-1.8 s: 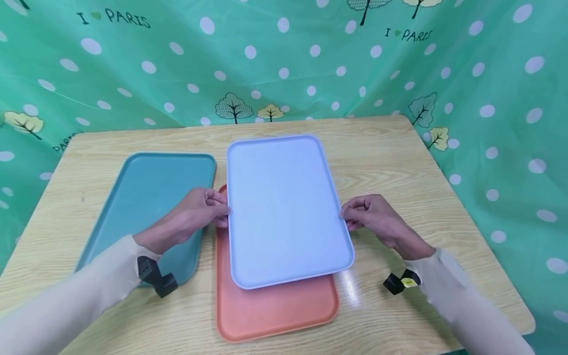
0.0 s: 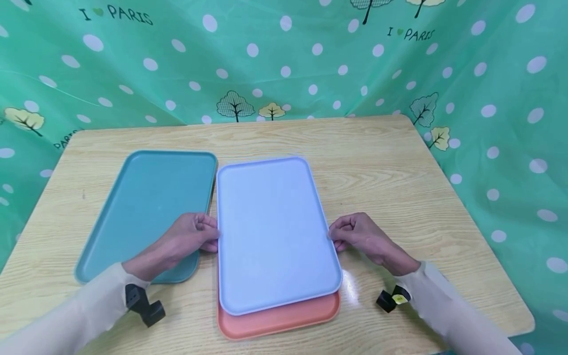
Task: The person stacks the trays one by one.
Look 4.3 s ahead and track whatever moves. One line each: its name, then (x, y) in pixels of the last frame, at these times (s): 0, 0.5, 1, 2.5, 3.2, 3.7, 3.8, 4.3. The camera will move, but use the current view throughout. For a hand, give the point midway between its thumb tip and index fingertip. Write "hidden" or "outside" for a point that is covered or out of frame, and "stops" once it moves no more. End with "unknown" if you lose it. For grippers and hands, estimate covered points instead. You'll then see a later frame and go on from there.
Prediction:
lavender plastic tray: (272, 231) (271, 235) (270, 239) (272, 244) stops
left hand: (215, 233) (214, 238) (213, 243) (214, 248) (189, 228) (146, 200) (139, 198) (109, 197)
right hand: (327, 238) (325, 244) (325, 249) (328, 255) (321, 230) (278, 198) (270, 193) (238, 172)

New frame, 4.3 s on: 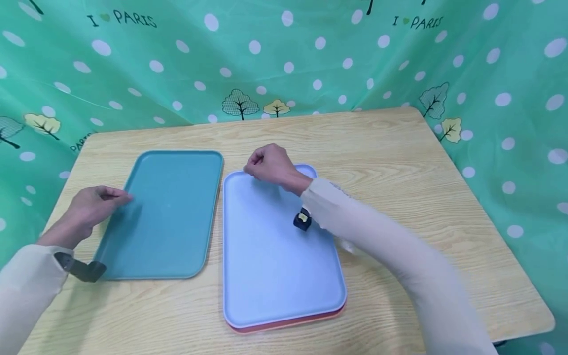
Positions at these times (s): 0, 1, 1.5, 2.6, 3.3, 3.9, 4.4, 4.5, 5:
teal plastic tray: (165, 211) (165, 211) (163, 210) (153, 197) (192, 193) (224, 199) (241, 207) (244, 210) (261, 218)
left hand: (120, 196) (106, 206) (105, 210) (94, 206) (130, 201) (162, 203) (180, 212) (184, 213) (202, 222)
right hand: (242, 170) (224, 165) (219, 171) (204, 151) (244, 150) (276, 158) (291, 167) (294, 168) (307, 176)

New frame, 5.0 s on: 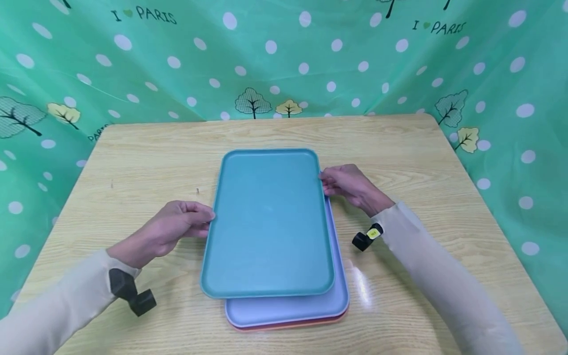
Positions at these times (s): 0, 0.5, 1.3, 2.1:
teal plastic tray: (269, 218) (277, 227) (283, 234) (282, 241)
left hand: (211, 219) (221, 229) (226, 237) (224, 245)
right hand: (317, 178) (323, 185) (328, 193) (327, 198)

